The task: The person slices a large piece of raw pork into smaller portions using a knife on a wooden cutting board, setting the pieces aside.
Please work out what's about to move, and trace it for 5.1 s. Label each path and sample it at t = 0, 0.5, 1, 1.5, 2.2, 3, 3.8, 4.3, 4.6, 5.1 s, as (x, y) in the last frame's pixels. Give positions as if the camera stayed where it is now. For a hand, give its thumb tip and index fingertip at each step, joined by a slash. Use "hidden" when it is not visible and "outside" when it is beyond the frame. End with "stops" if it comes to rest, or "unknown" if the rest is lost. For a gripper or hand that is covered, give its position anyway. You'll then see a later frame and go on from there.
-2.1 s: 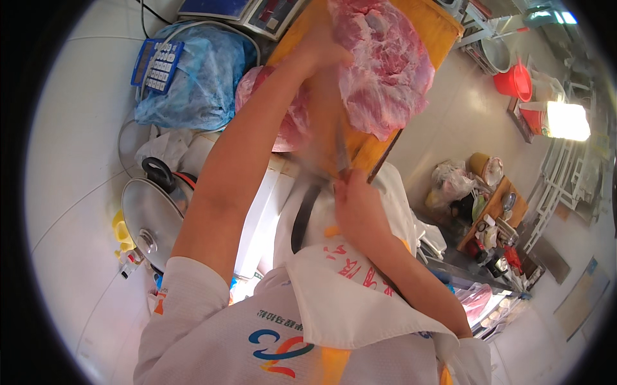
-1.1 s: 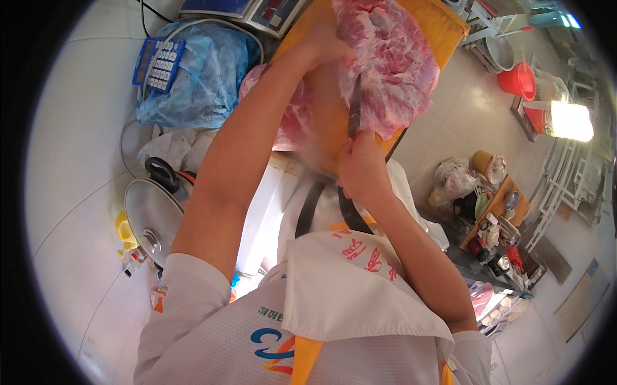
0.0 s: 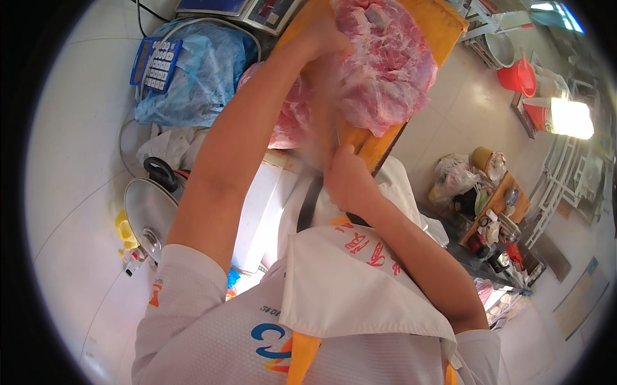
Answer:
wooden-handled knife: (335, 137) (346, 118) (341, 158) (333, 132) (402, 97) (383, 72) (376, 111) (372, 105) (351, 139) (380, 108)
left hand: (343, 53)/(343, 42) (340, 52)/(342, 42) (338, 51)/(341, 48) (342, 48)/(342, 47) (384, 31)/(357, 0) (361, 20)/(348, 7) (354, 18)/(342, 1) (358, 14)/outside (352, 17)/outside (339, 46)/(358, 8)
right hand: (329, 171)/(337, 164) (335, 140)/(340, 146) (338, 172)/(347, 173) (331, 166)/(333, 157) (402, 133)/(403, 141) (382, 95)/(390, 102) (376, 133)/(385, 138) (369, 130)/(377, 135) (357, 156)/(366, 160) (380, 138)/(382, 142)

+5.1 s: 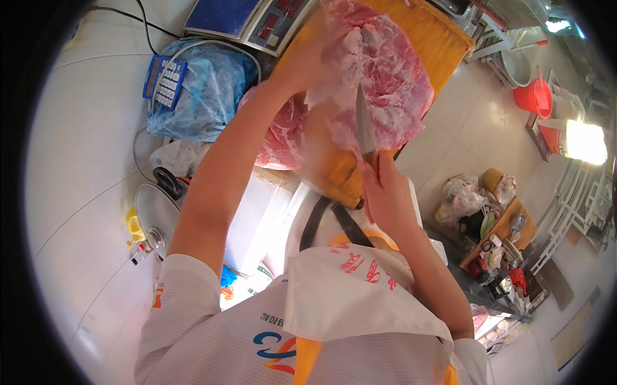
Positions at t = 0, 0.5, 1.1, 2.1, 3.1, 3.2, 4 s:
wooden-handled knife: (365, 135) (350, 115) (339, 127) (337, 132) (365, 87) (364, 92) (363, 81)
left hand: (331, 69)/(348, 29) (329, 64)/(353, 30) (330, 60)/(356, 33) (322, 55)/(350, 33) (343, 48)/(347, 29) (342, 48)/(347, 28) (337, 45)/(338, 28)
right hand: (363, 165)/(367, 169) (342, 138)/(350, 139) (329, 153)/(336, 154) (332, 156)/(339, 160) (357, 111)/(368, 120) (357, 116)/(367, 124) (353, 113)/(367, 118)

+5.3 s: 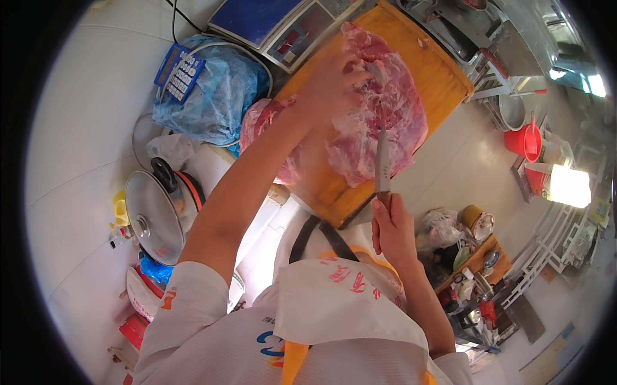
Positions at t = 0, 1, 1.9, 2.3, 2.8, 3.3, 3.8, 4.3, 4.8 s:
wooden-handled knife: (383, 175) (366, 112) (342, 92) (329, 117) (383, 131) (377, 125) (354, 111) (350, 113) (347, 96)
left hand: (356, 91)/(367, 76) (345, 78)/(342, 70) (329, 71)/(326, 64) (317, 72)/(313, 66) (353, 81)/(349, 63) (351, 77)/(349, 68) (345, 76)/(341, 70) (342, 80)/(338, 74) (332, 78)/(328, 71)
right hand: (377, 201)/(378, 211) (359, 140)/(357, 144) (323, 113)/(324, 116) (321, 137)/(328, 138) (373, 158)/(374, 166) (369, 152)/(370, 162) (347, 136)/(350, 142) (345, 129)/(351, 134) (343, 125)/(349, 128)

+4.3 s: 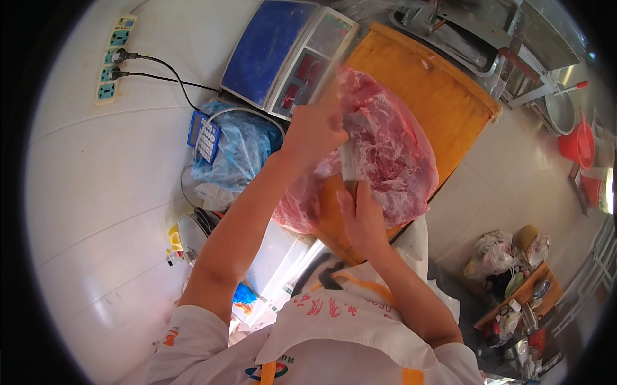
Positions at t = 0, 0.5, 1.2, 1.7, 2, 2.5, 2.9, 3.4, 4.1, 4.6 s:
wooden-handled knife: (349, 166) (346, 147) (385, 166) (357, 147) (353, 148) (392, 166) (378, 169) (359, 179) (383, 194) (392, 198)
small ragged pork trimming: hidden hidden (341, 119) (335, 128) (330, 134) (324, 143) (330, 141) (323, 143) (316, 138) (321, 137)
left hand: (339, 130)/(335, 124) (330, 129)/(326, 122) (351, 130)/(342, 121) (344, 130)/(335, 128) (334, 134)/(328, 134) (334, 150)/(327, 140) (340, 151)/(332, 142) (333, 147)/(328, 145) (311, 135)/(307, 130) (307, 132)/(306, 126)
right hand: (343, 184)/(352, 186) (343, 179)/(352, 179) (382, 199)/(388, 204) (358, 176)/(369, 178) (354, 182)/(364, 177) (391, 199)/(398, 204) (380, 198)/(388, 202) (363, 199)/(371, 199) (386, 227)/(393, 231) (390, 230)/(396, 238)

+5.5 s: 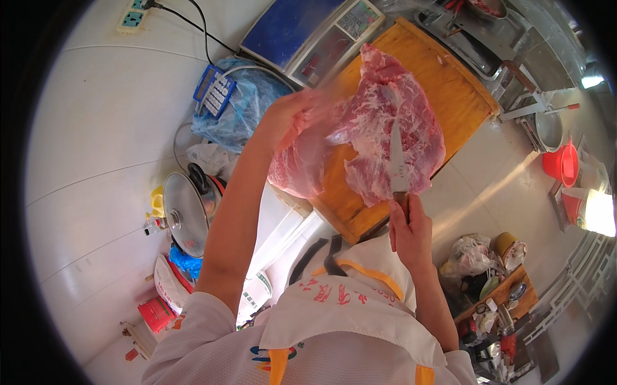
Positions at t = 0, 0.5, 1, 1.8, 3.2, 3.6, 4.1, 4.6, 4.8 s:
wooden-handled knife: (398, 173) (405, 175) (411, 169) (416, 169) (449, 197) (448, 207) (455, 173) (438, 164) (419, 161)
large slab of raw pork: (391, 130) (391, 130) (391, 130) (391, 130) (394, 135) (396, 132) (399, 124) (403, 122) (402, 117)
left hand: (308, 92)/(323, 93) (319, 115)/(323, 98) (315, 85)/(321, 87) (344, 92)/(340, 86) (362, 166)/(368, 147) (383, 198)/(380, 164) (402, 192)/(365, 157) (412, 187)/(392, 180) (413, 185)/(392, 181)
right hand: (392, 204)/(396, 210) (398, 207)/(402, 210) (403, 205)/(407, 206) (407, 204)/(412, 202) (431, 219)/(438, 227) (430, 226)/(433, 233) (446, 199)/(449, 205) (445, 171)/(442, 159) (437, 164)/(436, 152)

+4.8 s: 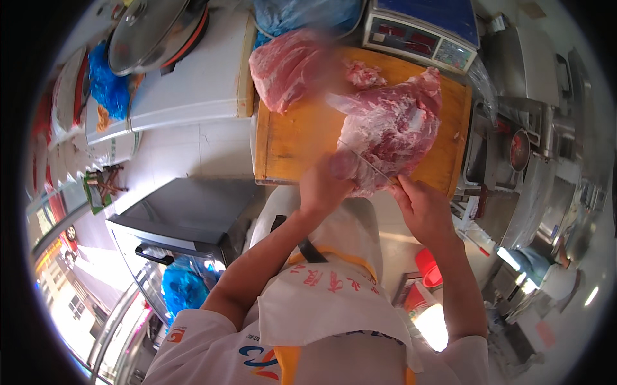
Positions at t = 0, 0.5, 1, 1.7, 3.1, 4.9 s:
wooden-handled knife: (383, 174) (374, 160) (381, 162) (379, 172) (361, 162) (360, 165)
pale membrane-covered pork portion: (354, 172) (358, 169) (354, 169) (348, 170) (338, 178) (315, 169)
left hand: (351, 181)/(338, 161) (350, 180)/(342, 160) (349, 180)/(341, 157) (343, 177)/(336, 152) (349, 169)/(337, 164) (301, 168)/(304, 155)
right hand: (394, 190)/(400, 182) (389, 174)/(394, 168) (397, 175)/(400, 168) (385, 182)/(391, 178) (374, 180)/(377, 178) (364, 187)/(372, 191)

